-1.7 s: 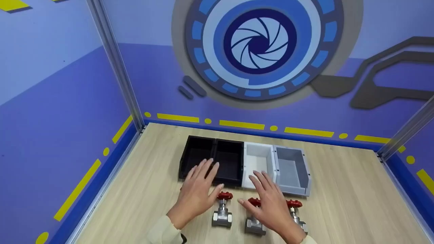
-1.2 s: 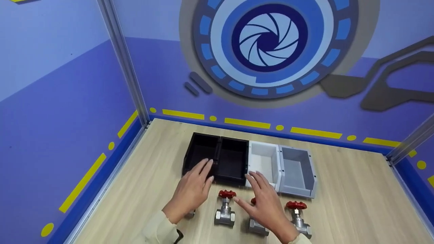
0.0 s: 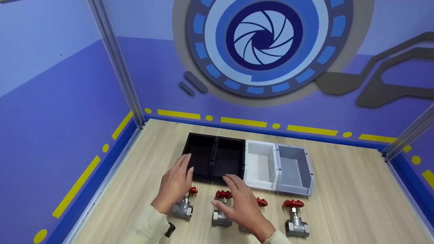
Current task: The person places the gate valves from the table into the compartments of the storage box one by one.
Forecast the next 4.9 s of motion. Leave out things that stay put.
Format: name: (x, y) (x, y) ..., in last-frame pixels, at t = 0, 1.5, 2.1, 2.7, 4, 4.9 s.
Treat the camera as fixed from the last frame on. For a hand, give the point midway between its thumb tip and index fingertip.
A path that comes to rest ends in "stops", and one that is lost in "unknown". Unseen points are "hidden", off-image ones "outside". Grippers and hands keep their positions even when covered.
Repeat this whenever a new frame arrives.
left hand: (194, 163) (186, 162) (184, 163) (184, 160) (186, 158) (187, 157)
right hand: (221, 190) (200, 197) (195, 200) (191, 200) (185, 202) (185, 202)

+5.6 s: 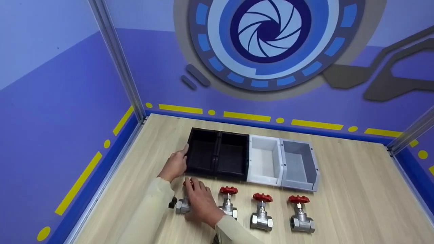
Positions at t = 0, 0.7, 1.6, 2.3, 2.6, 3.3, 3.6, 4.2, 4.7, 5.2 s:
metal gate valve with red handwheel: (186, 199) (186, 199) (187, 195) (192, 184) (194, 181) (196, 175) (196, 173) (197, 169) (199, 164) (199, 160)
right hand: (190, 198) (191, 196) (191, 191) (194, 184) (196, 180) (199, 174) (199, 172) (199, 168) (203, 163) (203, 160)

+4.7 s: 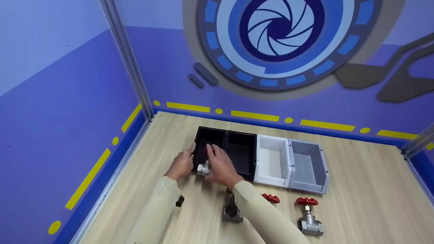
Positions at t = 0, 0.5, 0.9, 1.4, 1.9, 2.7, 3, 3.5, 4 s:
metal gate valve with red handwheel: (205, 163) (206, 159) (207, 157) (207, 154) (206, 152) stops
right hand: (209, 162) (210, 159) (211, 157) (212, 153) (210, 152) stops

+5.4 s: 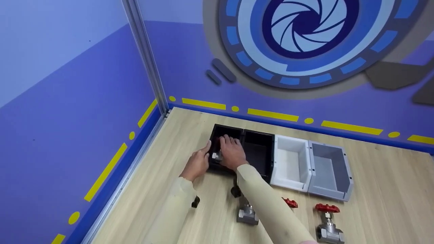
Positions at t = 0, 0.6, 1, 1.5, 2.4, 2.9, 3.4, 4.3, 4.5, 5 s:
right hand: (223, 152) (223, 150) (220, 148) (223, 149) (223, 155) (226, 159) (233, 164) (242, 172) (242, 175) (244, 183)

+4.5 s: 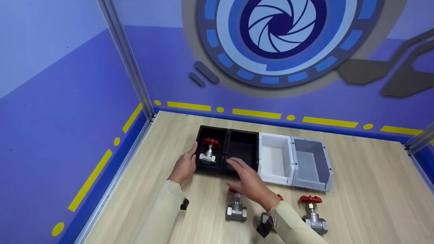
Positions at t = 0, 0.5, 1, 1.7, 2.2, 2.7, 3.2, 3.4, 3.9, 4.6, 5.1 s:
metal gate valve with red handwheel: (237, 203) (237, 203) (237, 203) (237, 203) (237, 203) (236, 203) (236, 203) (235, 202) (236, 201) (238, 194) (238, 188)
right hand: (228, 173) (230, 180) (235, 191) (236, 200) (237, 204) (237, 203) (237, 203) (237, 203) (238, 201) (239, 194) (240, 189)

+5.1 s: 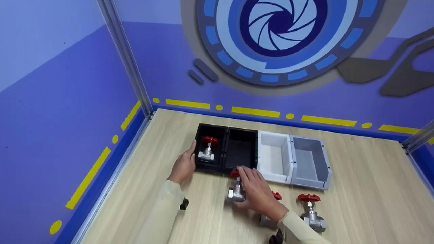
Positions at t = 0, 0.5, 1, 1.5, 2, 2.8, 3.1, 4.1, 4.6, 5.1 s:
metal gate valve with red handwheel: (237, 186) (237, 182) (237, 175) (238, 169) (239, 164) (240, 160) (241, 157) (242, 153) stops
left hand: (197, 150) (197, 150) (197, 150) (197, 150) (198, 150) (222, 147) (226, 150) (229, 154) stops
right hand: (239, 187) (239, 183) (239, 177) (239, 170) (240, 166) (241, 160) (242, 158) (244, 154) stops

